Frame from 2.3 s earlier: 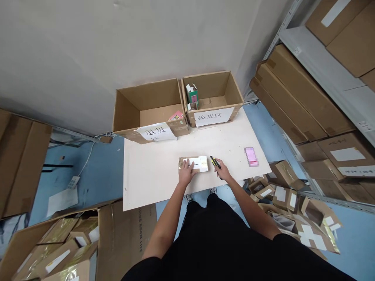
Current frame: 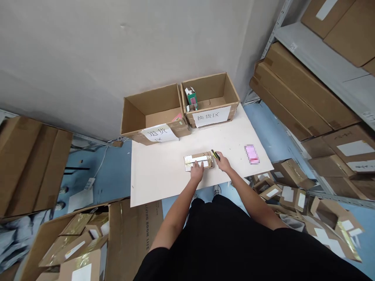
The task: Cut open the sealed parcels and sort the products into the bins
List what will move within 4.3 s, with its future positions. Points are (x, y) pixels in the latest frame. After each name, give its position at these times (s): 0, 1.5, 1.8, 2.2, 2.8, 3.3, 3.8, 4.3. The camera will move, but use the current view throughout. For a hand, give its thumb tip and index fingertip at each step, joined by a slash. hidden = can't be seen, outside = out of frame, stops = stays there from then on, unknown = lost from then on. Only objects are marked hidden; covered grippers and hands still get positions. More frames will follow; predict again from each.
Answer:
small cardboard parcel with white label: (198, 162) (197, 160) (197, 162) (189, 163) stops
yellow and black utility knife: (216, 155) (226, 160) stops
translucent plastic wrap: hidden hidden hidden hidden (167, 170) (167, 170) (172, 171) (175, 170)
left hand: (203, 168)/(202, 162) (199, 163)/(198, 156) (197, 162)/(194, 155) (185, 167)/(180, 166) (174, 168)/(170, 161) (180, 176)/(182, 178) (180, 182)/(181, 180) (179, 181)/(180, 181)
right hand: (217, 158)/(216, 152) (227, 160)/(229, 157) (216, 161)/(221, 156) (191, 160)/(198, 150) (185, 164)/(194, 152) (196, 165)/(203, 156) (184, 178)/(181, 161) (185, 177)/(183, 163)

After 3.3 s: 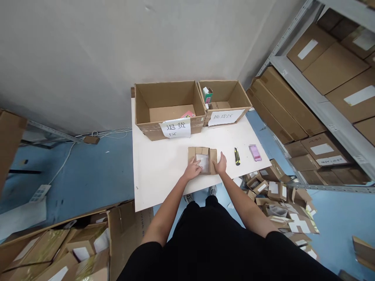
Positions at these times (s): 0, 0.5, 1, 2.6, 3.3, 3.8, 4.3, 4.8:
small cardboard parcel with white label: (202, 161) (200, 162) (201, 162) (195, 160) (168, 165) stops
translucent plastic wrap: (203, 162) (199, 164) (201, 163) (200, 157) (205, 161) (207, 158) (220, 151) (226, 150)
flat tan product packet: hidden hidden hidden (199, 156) (204, 163) stops
left hand: (200, 171)/(200, 173) (197, 178)/(197, 176) (196, 177)/(197, 177) (189, 175)/(191, 174) (172, 178)/(172, 171) (195, 171)/(194, 167) (204, 170)/(202, 167) (204, 166)/(202, 164)
right hand: (214, 160)/(220, 152) (200, 173)/(196, 156) (201, 172)/(198, 159) (203, 167)/(200, 155) (209, 168)/(208, 161) (209, 166)/(209, 158) (220, 161)/(215, 153) (217, 169)/(212, 161)

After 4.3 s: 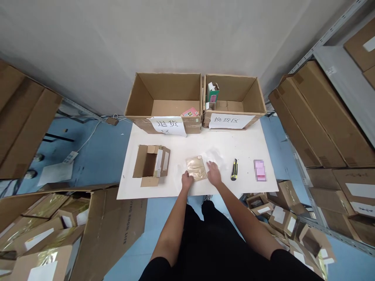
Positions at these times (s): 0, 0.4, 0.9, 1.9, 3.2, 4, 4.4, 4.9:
translucent plastic wrap: (210, 162) (217, 162) (217, 162) (217, 162) (217, 162) (201, 170) (194, 167) (140, 164)
flat tan product packet: (196, 168) (196, 166) (206, 158) (198, 126) (191, 102) (190, 111) stops
left hand: (191, 177)/(191, 172) (192, 172)/(192, 169) (201, 166)/(201, 161) (199, 159)/(198, 137) (161, 95)/(156, 84) (195, 182)/(193, 173) (177, 178)/(180, 170) (149, 184)/(152, 177)
right hand: (211, 171)/(209, 161) (207, 179)/(204, 168) unknown

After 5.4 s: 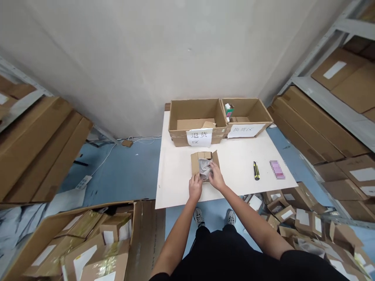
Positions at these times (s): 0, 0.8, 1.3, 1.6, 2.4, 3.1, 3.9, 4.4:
small cardboard parcel with white label: (205, 166) outside hidden hidden hidden hidden hidden hidden
translucent plastic wrap: (204, 168) (345, 211) hidden hidden hidden hidden hidden hidden
cardboard parcel with shiny yellow tape: hidden hidden hidden hidden outside outside (208, 174) (218, 169)
left hand: (201, 182)/(204, 180) (346, 211)/(355, 215) (317, 192)/(329, 191) (248, 180)/(253, 171) outside outside (209, 188)/(193, 179) (214, 177)/(206, 170)
right hand: (210, 176)/(208, 165) (364, 235)/(362, 230) (329, 205)/(328, 197) (259, 174)/(257, 163) (120, 270)/(99, 269) outside (221, 177)/(217, 168) (232, 178)/(225, 165)

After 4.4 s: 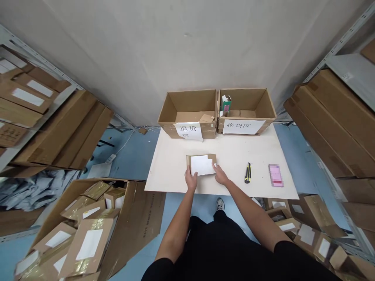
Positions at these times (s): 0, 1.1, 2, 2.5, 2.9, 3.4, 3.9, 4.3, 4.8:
yellow and black utility knife: (248, 173) (246, 170) (218, 162) (230, 161) (239, 161) (242, 168) (240, 170) (245, 170) (234, 149)
cardboard parcel with shiny yellow tape: (202, 165) (213, 164) (218, 165) (220, 165) (219, 164) (220, 163) (219, 164) (220, 163) (223, 164)
left hand: (195, 172)/(189, 164) (208, 171)/(212, 156) (219, 172)/(217, 159) (220, 172)/(220, 159) (222, 173)/(218, 163) (221, 171)/(219, 164) (221, 172)/(219, 164) (221, 167)/(219, 165) (216, 173)/(218, 167)
right hand: (216, 176)/(212, 162) (243, 174)/(248, 170) (218, 171)/(220, 160) unknown

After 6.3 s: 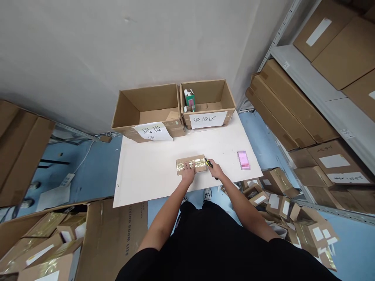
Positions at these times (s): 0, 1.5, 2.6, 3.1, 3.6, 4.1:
yellow and black utility knife: (210, 165) (203, 160) (169, 166) (156, 162) (151, 159) (165, 172)
cardboard parcel with shiny yellow tape: (191, 165) (191, 166) (158, 164) (151, 168) (154, 167) (158, 165)
left hand: (195, 171)/(194, 163) (190, 172)/(181, 164) (154, 177)/(155, 169) (148, 179)/(147, 161) (155, 178)/(150, 162) (157, 177)/(152, 161)
right hand: (209, 167)/(207, 161) (196, 160)/(205, 155) (166, 160)/(167, 162) (153, 162)/(155, 158) (149, 164)/(151, 157) (166, 180)/(165, 174)

